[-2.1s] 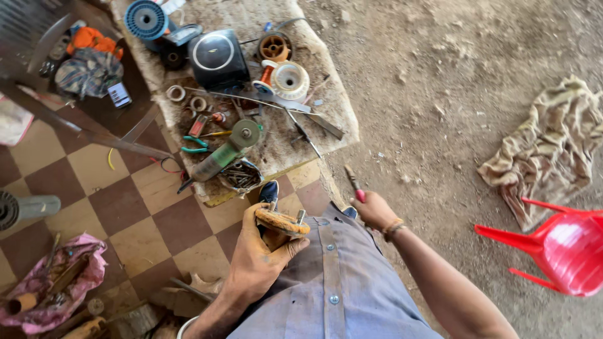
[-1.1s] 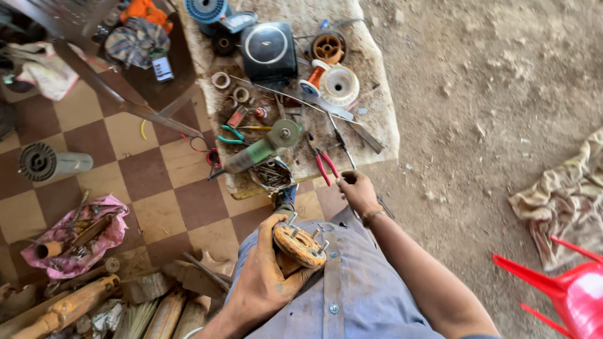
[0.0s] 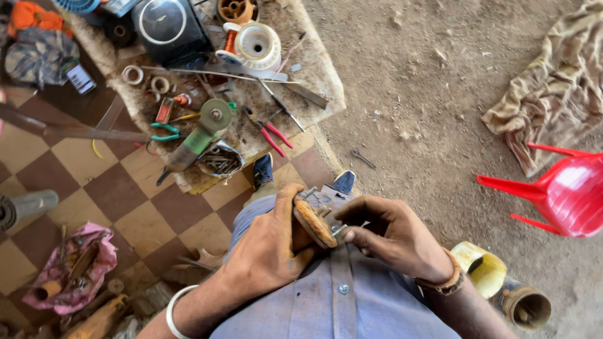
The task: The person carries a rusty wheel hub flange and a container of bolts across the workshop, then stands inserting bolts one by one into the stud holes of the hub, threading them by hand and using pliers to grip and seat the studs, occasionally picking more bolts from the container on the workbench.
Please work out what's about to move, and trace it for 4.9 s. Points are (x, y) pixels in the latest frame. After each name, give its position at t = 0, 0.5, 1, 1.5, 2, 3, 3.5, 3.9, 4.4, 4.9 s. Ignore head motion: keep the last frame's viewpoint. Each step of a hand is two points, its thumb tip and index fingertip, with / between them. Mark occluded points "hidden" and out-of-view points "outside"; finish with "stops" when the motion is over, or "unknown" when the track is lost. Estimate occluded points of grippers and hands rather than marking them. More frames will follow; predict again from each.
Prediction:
rusty wheel hub flange: (313, 223) (324, 250) (266, 259) (203, 257) (209, 259) (209, 259) (204, 259) (183, 259) (164, 266) (159, 262)
steel stud bolt: (339, 230) (351, 246) (301, 260) (254, 261) (250, 269) (242, 265) (247, 266) (200, 262) (183, 265) (176, 260)
left hand: (322, 249)/(299, 185) (328, 274)/(299, 217) (271, 287)/(245, 230) (199, 285)/(191, 225) (202, 289)/(202, 225) (208, 286)/(199, 224) (205, 296)/(199, 225) (182, 288)/(188, 233) (172, 289)/(165, 240) (165, 284)/(159, 237)
right hand: (344, 233)/(336, 224) (355, 249)/(350, 249) (304, 263)/(301, 261) (255, 270)/(256, 267) (247, 267)/(252, 268) (240, 272)/(241, 266) (240, 271)/(244, 271) (241, 205)/(242, 201) (239, 173)/(234, 168) (243, 182)/(239, 178)

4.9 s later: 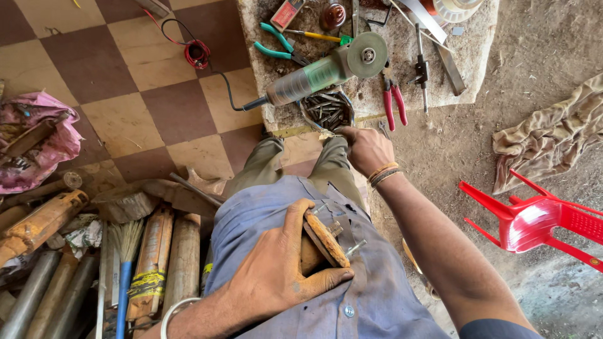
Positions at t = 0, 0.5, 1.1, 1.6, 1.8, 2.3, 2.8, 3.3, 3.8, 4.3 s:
left hand: (346, 277)/(311, 203) (351, 278)/(321, 205) (353, 281)/(320, 206) (355, 280)/(324, 205) (354, 280)/(321, 205) (354, 280)/(322, 204) (355, 277)/(323, 203) (353, 277)/(322, 203) (352, 279)/(322, 203) (351, 280)/(318, 201)
right hand: (343, 139)/(337, 132) (351, 128)/(341, 110) (357, 126)/(346, 104) (348, 136)/(338, 124) (350, 132)/(345, 112) (350, 131)/(338, 118) (327, 146)/(325, 133) (327, 139)/(321, 119) (327, 125)/(316, 106) (331, 116)/(324, 102)

